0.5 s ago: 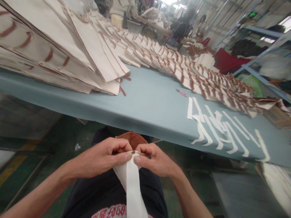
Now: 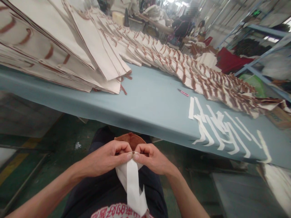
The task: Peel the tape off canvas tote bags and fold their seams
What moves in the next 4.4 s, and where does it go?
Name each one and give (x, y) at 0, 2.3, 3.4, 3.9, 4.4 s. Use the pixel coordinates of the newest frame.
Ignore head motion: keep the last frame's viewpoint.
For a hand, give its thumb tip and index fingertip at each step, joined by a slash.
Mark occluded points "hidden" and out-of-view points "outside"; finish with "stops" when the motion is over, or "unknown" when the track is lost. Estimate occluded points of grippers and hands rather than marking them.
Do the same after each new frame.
canvas tote bag with white handles: (130, 170) (128, 182) (129, 183) (125, 189) (126, 190)
right hand: (128, 159)/(139, 161) (132, 190)/(141, 188) (134, 194)/(143, 198) (121, 205)/(135, 204) (123, 194)/(134, 199)

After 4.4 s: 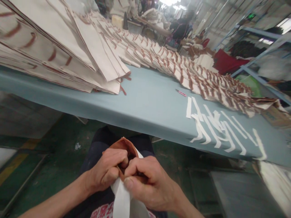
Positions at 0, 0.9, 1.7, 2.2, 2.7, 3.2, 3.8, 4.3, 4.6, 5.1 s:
canvas tote bag with white handles: (126, 180) (136, 180) (136, 177) (134, 175) (136, 176) (133, 170) (133, 166) (135, 173) (135, 179) (135, 182)
right hand: (124, 184)/(133, 188) (135, 169)/(147, 175) (138, 174)/(146, 173) (137, 170)/(142, 179) (140, 168)/(147, 179) (138, 180)/(141, 189) (137, 182)/(145, 184) (135, 172)/(144, 177) (134, 170)/(143, 177) (132, 172)/(143, 179)

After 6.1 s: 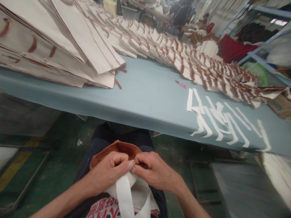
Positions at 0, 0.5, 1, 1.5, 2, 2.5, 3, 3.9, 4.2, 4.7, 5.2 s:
left hand: (141, 162)/(119, 171) (139, 163)/(119, 171) (139, 166)/(118, 175) (140, 164)/(118, 173) (140, 164)/(118, 173) (140, 164)/(117, 173) (138, 162)/(117, 173) (136, 160)/(117, 171) (137, 158)/(118, 169) (136, 159)/(117, 170) (125, 147)/(113, 172)
right hand: (130, 169)/(141, 173) (129, 170)/(141, 173) (128, 171)/(140, 174) (124, 168)/(139, 174) (124, 168)/(139, 174) (123, 168)/(139, 174) (123, 167)/(138, 173) (123, 164)/(136, 170) (122, 165)/(137, 170) (125, 165)/(137, 171) (127, 167)/(139, 172)

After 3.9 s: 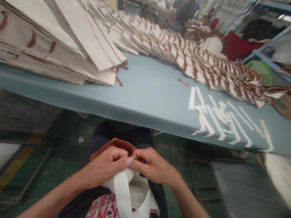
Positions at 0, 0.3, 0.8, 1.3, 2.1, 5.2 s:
stack of brown-trimmed canvas bags: (97, 40) (97, 40) (97, 40) (97, 40) (97, 40) (91, 28)
left hand: (138, 159)/(118, 169) (139, 157)/(119, 168) (138, 158)/(118, 168) (126, 146)/(114, 170) (126, 157)/(107, 174) (84, 18)/(80, 20)
right hand: (124, 163)/(137, 169) (123, 163)/(138, 169) (126, 163)/(138, 169) (128, 166)/(140, 171) (127, 165)/(137, 170) (131, 98)/(133, 107)

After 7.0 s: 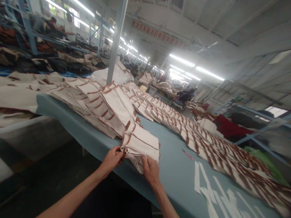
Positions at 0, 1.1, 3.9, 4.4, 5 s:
stack of brown-trimmed canvas bags: (141, 145) (132, 128) (131, 116) stops
brown-trimmed canvas bag: hidden (133, 160) outside outside outside
left hand: (125, 149)/(123, 151) (142, 171)/(142, 161) (140, 209)/outside outside outside
right hand: (143, 155)/(141, 163) (139, 132)/(140, 133) outside outside outside

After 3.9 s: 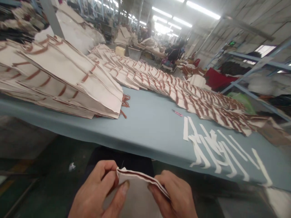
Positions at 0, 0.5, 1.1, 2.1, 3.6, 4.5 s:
brown-trimmed canvas bag: (136, 194) (136, 185) (135, 183) (125, 179) (122, 193) (111, 192)
left hand: (119, 181)/(119, 188) (126, 188)/(124, 195) (142, 204)/(139, 217) (133, 196)/(129, 207) (126, 183)/(122, 203) (115, 183)/(108, 210)
right hand: (154, 183)/(155, 190) (146, 195)/(147, 203) (143, 201)/(146, 199) (135, 187)/(134, 191) (135, 204)/(134, 206) (115, 206)/(121, 204)

